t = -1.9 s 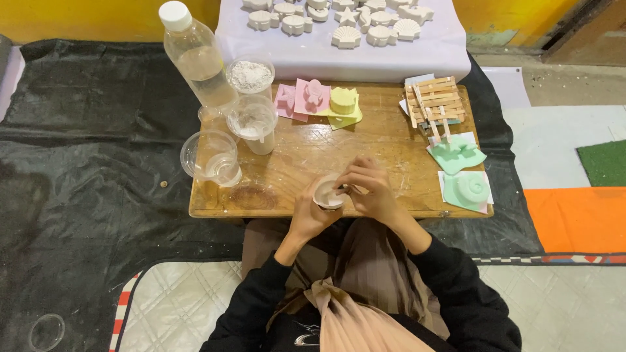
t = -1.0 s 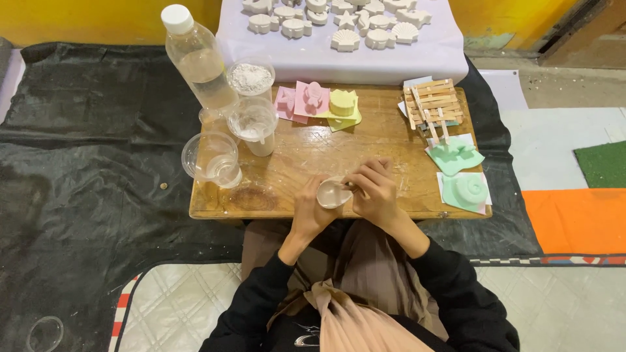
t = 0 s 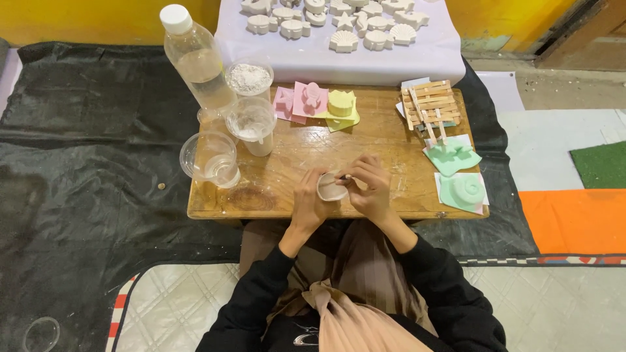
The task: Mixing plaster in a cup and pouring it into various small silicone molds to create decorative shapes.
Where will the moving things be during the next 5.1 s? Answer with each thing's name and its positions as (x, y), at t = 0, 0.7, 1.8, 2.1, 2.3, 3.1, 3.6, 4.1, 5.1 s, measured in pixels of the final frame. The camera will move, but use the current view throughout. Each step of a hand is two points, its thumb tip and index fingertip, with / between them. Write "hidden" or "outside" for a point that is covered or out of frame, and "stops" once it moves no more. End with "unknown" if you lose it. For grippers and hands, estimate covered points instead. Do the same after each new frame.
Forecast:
small clear plastic mixing cup: (332, 188) (333, 189) (325, 186) (323, 186) (325, 186) (328, 185) (315, 184) stops
wooden stirring stick with black band: (344, 178) (346, 173) (335, 173) (340, 177) (333, 173) (344, 178) (338, 181) stops
left hand: (336, 198)/(330, 175) (337, 202)/(330, 179) (333, 203)/(317, 169) (326, 200)/(317, 168) (327, 205)/(318, 171) (330, 198)/(319, 169) (324, 200)/(308, 168) (323, 201)/(307, 169) (321, 199)/(303, 172)
right hand: (337, 172)/(338, 180) (343, 167)/(345, 173) (328, 169)/(332, 173) (331, 176)/(336, 181) (326, 170)/(328, 177) (334, 174)/(341, 180) (336, 187)/(338, 163) (362, 183)/(349, 160) (342, 123)/(344, 110)

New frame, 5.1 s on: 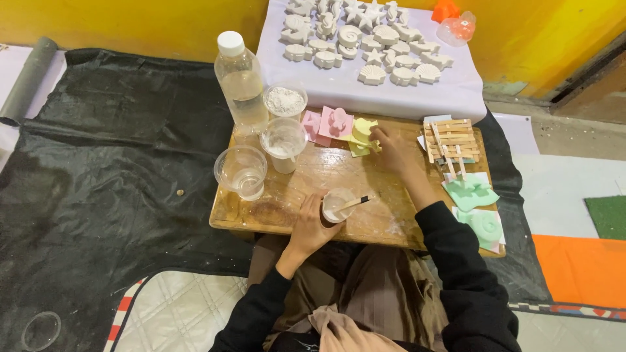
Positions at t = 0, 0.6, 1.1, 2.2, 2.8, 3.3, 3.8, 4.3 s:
small clear plastic mixing cup: (338, 205) (339, 206) (346, 209) (353, 213) (353, 213) (353, 213) (353, 214) (340, 219)
wooden stirring stick with black band: (355, 202) (355, 202) (355, 202) (355, 202) (355, 202) (355, 202) (355, 202) (358, 219)
yellow silicone mold with round cavity: (365, 132) (384, 121) (384, 158) (379, 182) (378, 194) stops
left hand: (344, 223)/(330, 195) (346, 224)/(331, 198) (352, 231)/(339, 200) (345, 234)/(349, 198) (354, 189)/(357, 177) (348, 189)/(349, 177) (363, 242)/(345, 206) (356, 232)/(348, 209)
right hand: (367, 151)/(371, 139) (395, 129)/(402, 130) (400, 156)/(403, 149) (393, 176)/(396, 176) (397, 193)/(397, 193) (397, 195)/(399, 193) (395, 224)/(398, 199) (350, 217)/(349, 209)

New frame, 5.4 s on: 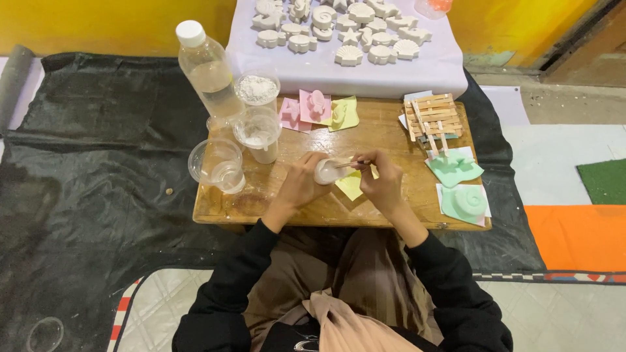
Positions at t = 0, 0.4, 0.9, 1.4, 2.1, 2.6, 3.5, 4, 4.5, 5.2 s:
small clear plastic mixing cup: (329, 171) (339, 167) (338, 168) (339, 166) (337, 164) (346, 164) (354, 164) stops
wooden stirring stick with black band: (352, 164) (370, 161) (376, 165) (372, 168) (364, 165) (373, 167) (376, 177) (377, 180) (375, 186) (362, 190)
left hand: (329, 185)/(330, 161) (331, 183)/(338, 158) (322, 183)/(333, 158) (320, 172)/(332, 158) (316, 172)/(328, 157) (326, 163)/(340, 158) (331, 155)/(349, 152) (342, 145)/(355, 148) (333, 154)/(357, 149) (325, 174)/(358, 148)
right hand: (358, 157)/(359, 162) (380, 156)/(387, 158) (385, 161)/(394, 161) (380, 168)/(390, 167) (367, 166)/(376, 164) (371, 168)/(382, 167) (372, 175)/(382, 176) (380, 183)/(392, 184) (374, 187)/(384, 189) (359, 191)/(359, 192)

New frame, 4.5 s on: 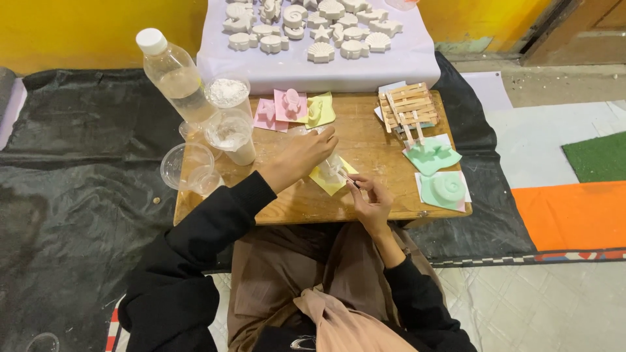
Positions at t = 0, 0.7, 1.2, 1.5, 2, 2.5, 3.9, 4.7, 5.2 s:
small clear plastic mixing cup: (330, 163) (329, 161) (329, 159) (330, 162) (333, 163) (336, 164) (335, 163) (320, 155) (292, 174)
wooden stirring stick with black band: (350, 181) (335, 186) (335, 185) (346, 182) (355, 177) (353, 178) (345, 184) (360, 181) (343, 174)
left hand: (305, 153)/(327, 146) (298, 173)/(328, 145) (299, 170)/(330, 145) (299, 170)/(331, 147) (303, 162)/(336, 145) (313, 152)/(342, 145) (315, 151)/(341, 143) (301, 170)/(319, 140) (300, 190)/(288, 166)
right hand: (347, 182)/(356, 183) (329, 187)/(328, 188) (336, 192)/(333, 193) (345, 187)/(344, 186) (352, 177)/(352, 176) (350, 177)/(350, 180) (344, 184)/(343, 184) (365, 186)/(366, 184) (350, 171)/(347, 172)

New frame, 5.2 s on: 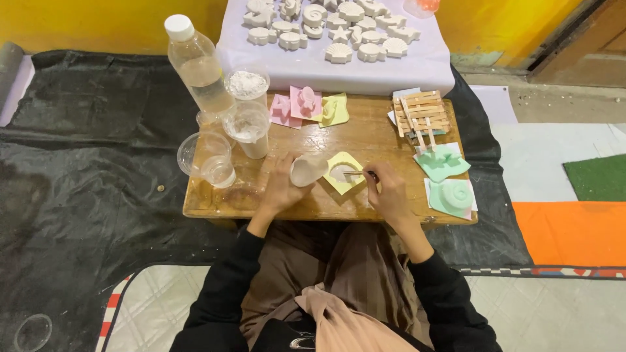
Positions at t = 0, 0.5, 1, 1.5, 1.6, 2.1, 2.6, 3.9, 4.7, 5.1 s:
wooden stirring stick with black band: (359, 173) (353, 170) (345, 170) (349, 166) (356, 165) (353, 168) (359, 168) (346, 166) (353, 165) (351, 172)
left hand: (314, 186)/(304, 162) (317, 190)/(299, 172) (316, 198)/(291, 159) (319, 198)/(291, 158) stops
right hand: (366, 171)/(363, 172) (358, 165)/(356, 167) (346, 164)/(347, 167) (359, 157)/(353, 164) (359, 160)/(358, 164) (357, 159)/(356, 164) (368, 158)/(361, 165) (360, 155)/(349, 162) (365, 152)/(355, 162) (364, 161)/(353, 169)

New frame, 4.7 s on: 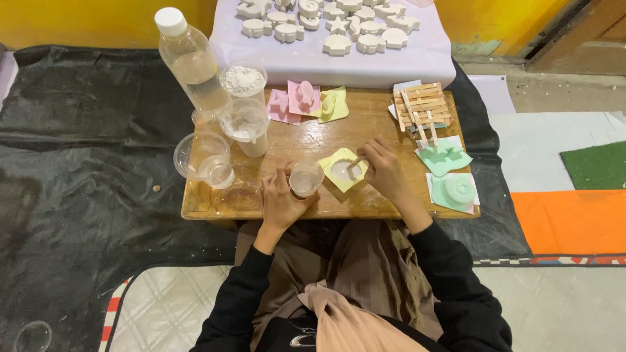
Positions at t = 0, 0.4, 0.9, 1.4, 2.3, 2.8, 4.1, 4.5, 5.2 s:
small clear plastic mixing cup: (305, 179) (305, 181) (305, 180) (305, 180) (306, 182) (308, 183) (323, 175) (336, 165) (340, 154)
wooden stirring stick with black band: (356, 162) (354, 170) (353, 170) (349, 164) (358, 161) (368, 158) (342, 171) (346, 169) (355, 169)
left hand: (323, 196)/(292, 158) (323, 195)/(293, 159) (323, 194)/(293, 159) (324, 197)/(292, 159) (320, 198)/(297, 173) (322, 198)/(301, 175) (328, 178)/(320, 160) (346, 169)/(339, 145) (339, 144)/(342, 131)
right hand: (368, 149)/(358, 159) (368, 158)/(357, 167) (364, 155)/(352, 166) (364, 155)/(349, 159) (374, 149)/(363, 156) (392, 151)/(382, 156) (360, 172)/(353, 178) (359, 175)/(342, 181) (368, 172)/(358, 181)

